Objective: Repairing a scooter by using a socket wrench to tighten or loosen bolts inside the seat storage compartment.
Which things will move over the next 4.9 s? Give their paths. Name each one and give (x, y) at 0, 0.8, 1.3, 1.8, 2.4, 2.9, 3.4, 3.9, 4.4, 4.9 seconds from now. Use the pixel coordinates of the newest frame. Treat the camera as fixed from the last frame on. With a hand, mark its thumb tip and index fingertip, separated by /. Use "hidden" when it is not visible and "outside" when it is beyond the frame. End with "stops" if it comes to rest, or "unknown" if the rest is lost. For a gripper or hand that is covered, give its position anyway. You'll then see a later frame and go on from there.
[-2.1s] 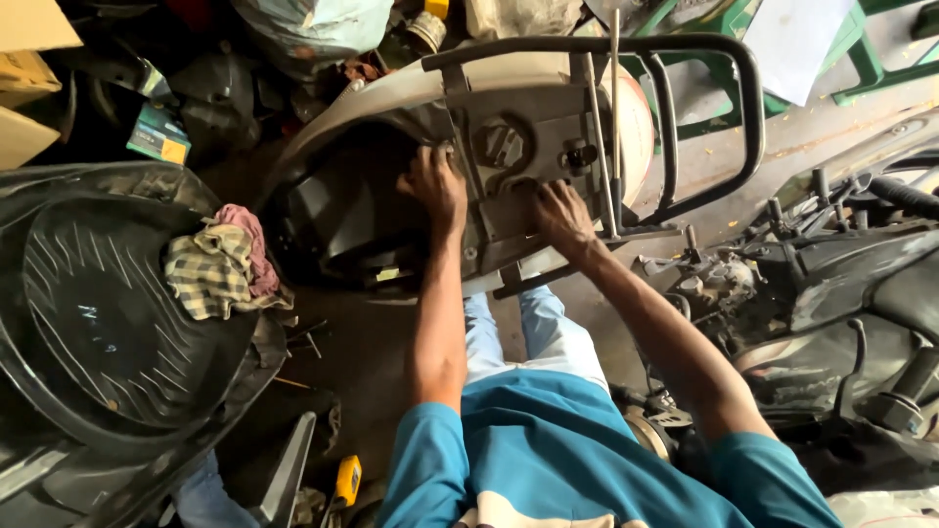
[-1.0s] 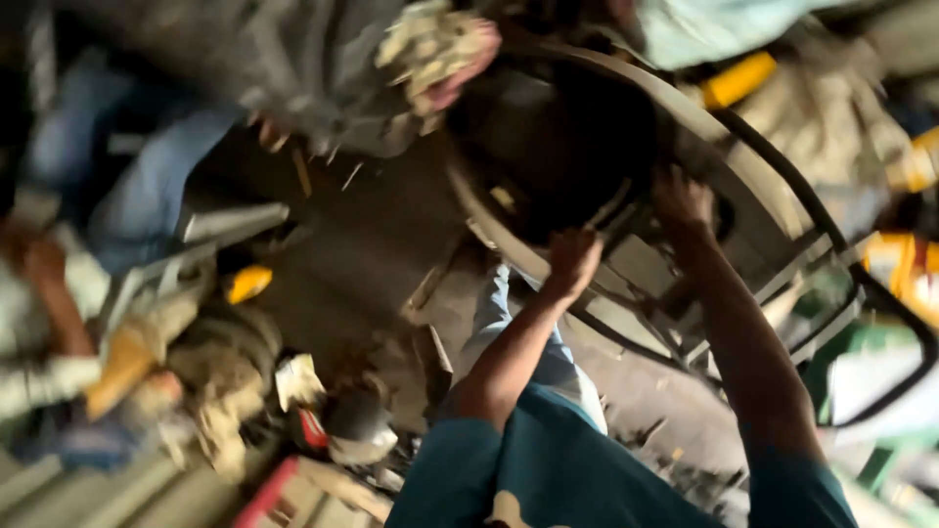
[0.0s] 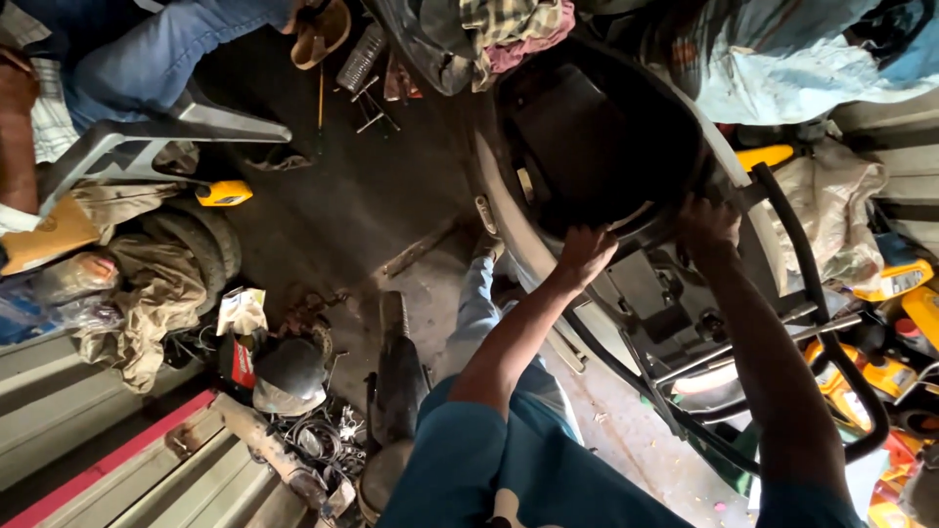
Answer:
left hand: (604, 244)/(601, 245) (599, 239)/(596, 242) (599, 241)/(596, 242) (601, 238)/(598, 239) (602, 238)/(597, 240) (599, 237)/(597, 236) (602, 236)/(600, 237) (598, 234)/(594, 236) (603, 232)/(594, 237) (601, 227)/(601, 223)
right hand: (687, 223)/(690, 196) (687, 208)/(686, 183) (677, 207)/(685, 189) (676, 221)/(675, 195) (685, 220)/(684, 205) (675, 206)/(679, 193) (675, 201)/(677, 191) (671, 194)/(681, 185) (674, 211)/(688, 196) (673, 203)/(681, 194)

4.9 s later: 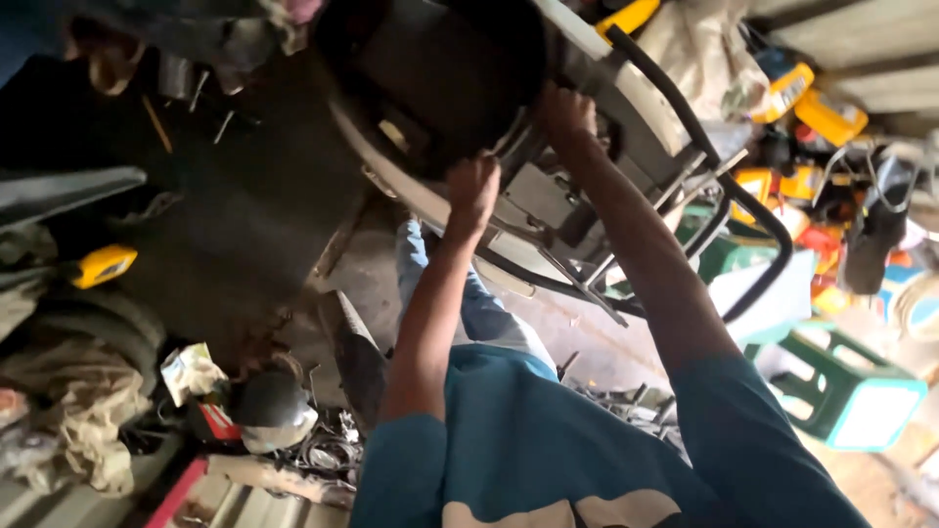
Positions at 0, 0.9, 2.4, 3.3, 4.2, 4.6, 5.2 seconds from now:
silver T-handle socket wrench: (675, 210) (643, 261) (673, 213) (653, 196) (642, 192) (631, 181) (639, 205)
left hand: (490, 162)/(489, 158) (548, 127)/(548, 127) (547, 155)/(556, 142) (557, 157)/(566, 143) (557, 154)/(565, 140) (558, 155)/(564, 141) (580, 166)/(583, 159)
right hand: (552, 106)/(556, 93) (613, 328)/(620, 317) (722, 270)/(730, 260) (690, 247)/(701, 232) (692, 228)/(694, 217) (699, 220)/(692, 219) (658, 240)/(654, 240)

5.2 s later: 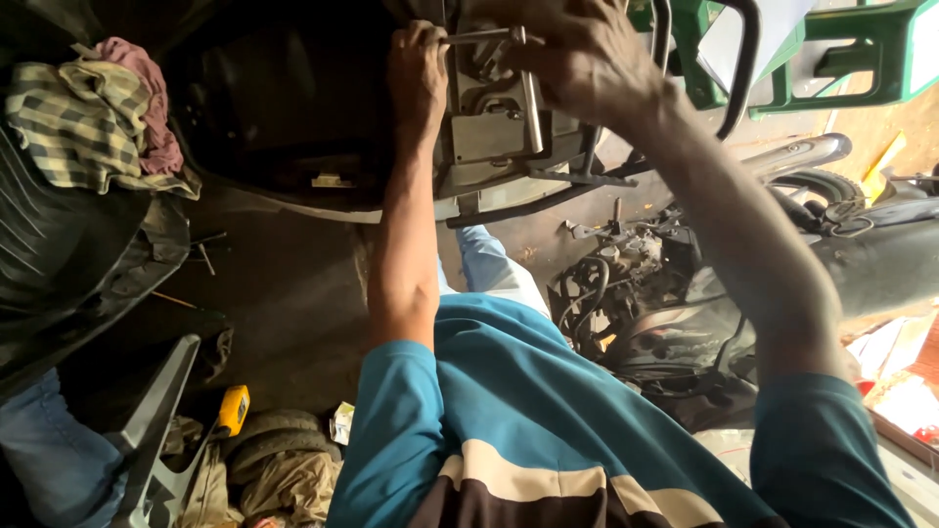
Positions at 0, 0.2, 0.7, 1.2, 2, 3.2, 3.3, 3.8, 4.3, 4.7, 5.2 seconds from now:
silver T-handle socket wrench: (496, 35) (497, 19) (518, 38) (485, 49) (500, 46) (599, 106) (577, 106) (512, 137) (529, 89) (526, 72) (498, 59)
left hand: (447, 42)/(442, 32) (448, 43)/(444, 36) (468, 47)/(460, 37) (472, 45)/(466, 48) (467, 46)/(462, 43) (370, 75)/(367, 78) (366, 74)/(355, 81) (355, 97)/(340, 102) (407, 57)/(397, 49) (414, 60)/(408, 55) (413, 63)/(405, 56)
right hand: (510, 59)/(503, 63) (504, 45)/outside (574, 8)/(574, 6) (523, 18)/(531, 11) (504, 18)/outside (610, 184)/(605, 189) (597, 184)/(593, 188) (530, 211)/(528, 198) (557, 143)/(565, 149) (547, 109)/(557, 114) (511, 96)/(514, 71)

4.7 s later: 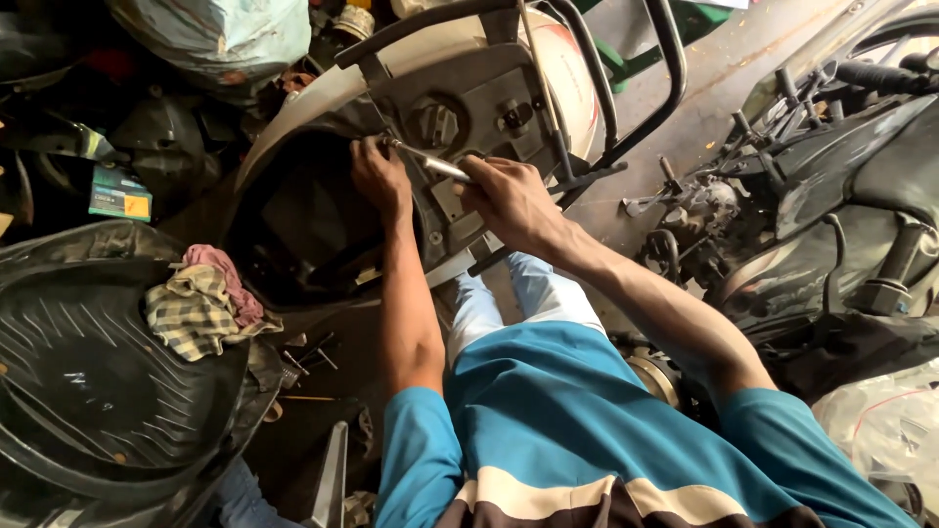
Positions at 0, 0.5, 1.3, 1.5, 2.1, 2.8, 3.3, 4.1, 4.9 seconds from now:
silver T-handle socket wrench: (431, 161) (403, 160) (400, 158) (402, 160) (588, 97) (644, 115) (640, 110) (440, 130) (318, 158)
left hand: (390, 140)/(382, 139) (391, 141)/(382, 138) (395, 143)/(386, 146) (389, 141)/(381, 152) (473, 145)/(472, 137) (499, 164)/(509, 143) (514, 160)/(513, 147) (451, 201)/(440, 189) (355, 159)/(331, 145)
right hand: (460, 186)/(474, 185) (425, 184)/(420, 164) (426, 182)/(426, 161) (430, 182)/(430, 168) (672, 127)/(661, 130) (723, 142)/(706, 145) (714, 136)/(696, 141) (490, 134)/(495, 140) (326, 190)/(320, 176)

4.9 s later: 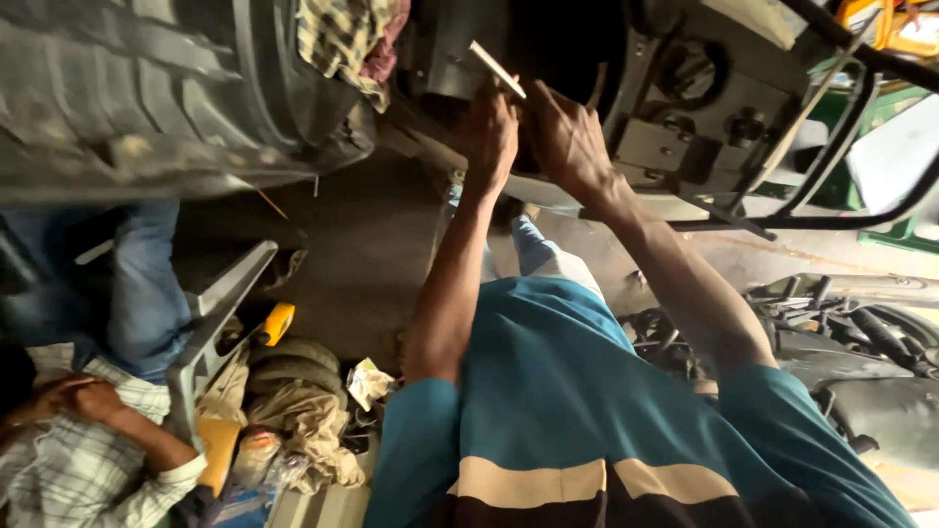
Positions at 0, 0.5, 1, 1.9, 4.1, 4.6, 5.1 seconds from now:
silver T-handle socket wrench: (506, 79) (487, 45) (478, 57) (484, 53) hidden (358, 133) (444, 95)
left hand: (515, 100)/(505, 73) (513, 112)/(483, 61) (504, 110)/(481, 67) (469, 96)/(446, 69) unknown
right hand: (523, 116)/(526, 100) (499, 65)/(507, 51) (493, 70)/(493, 45) (474, 99)/(458, 80) (305, 129)/(307, 125) (331, 202)/(318, 190) (448, 135)/(445, 99)

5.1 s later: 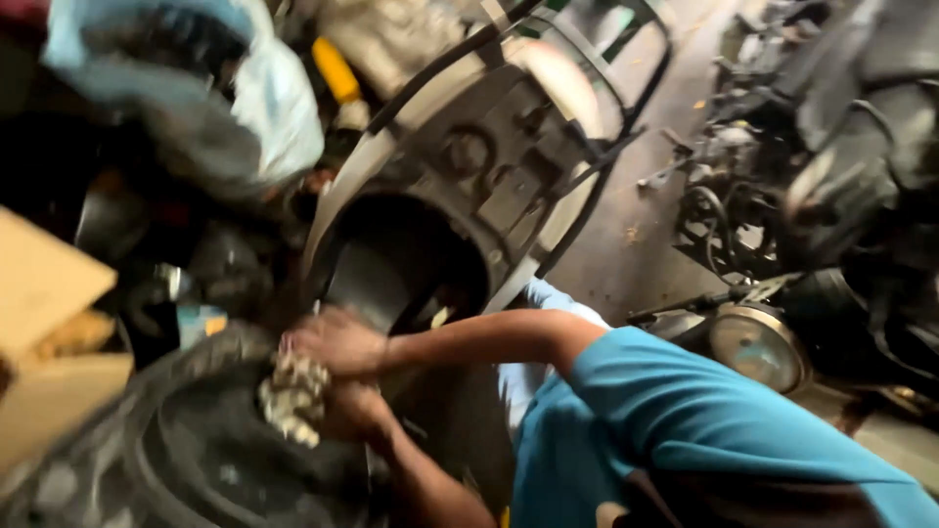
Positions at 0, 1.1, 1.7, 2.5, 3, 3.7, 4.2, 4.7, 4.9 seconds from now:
silver T-handle socket wrench: (286, 348) hidden (308, 221) (268, 256) (292, 233) (296, 242) (296, 254) (287, 246) (309, 255)
left hand: (328, 396)/(321, 409) (366, 302)/(359, 299) (309, 287)/(281, 288) (301, 284)/(298, 287) (329, 264)/(327, 262) (311, 274)/(292, 283) (336, 254)/(332, 247) (307, 259)/(293, 265) (313, 255)/(307, 258)
right hand: (314, 361)/(287, 351) (305, 289)/(276, 275) (330, 275)/(311, 274) (293, 265)/(288, 244) (318, 251)/(317, 249) (314, 243)/(307, 244) (332, 259)/(303, 233) (297, 257)/(289, 256) (308, 237)/(301, 216)

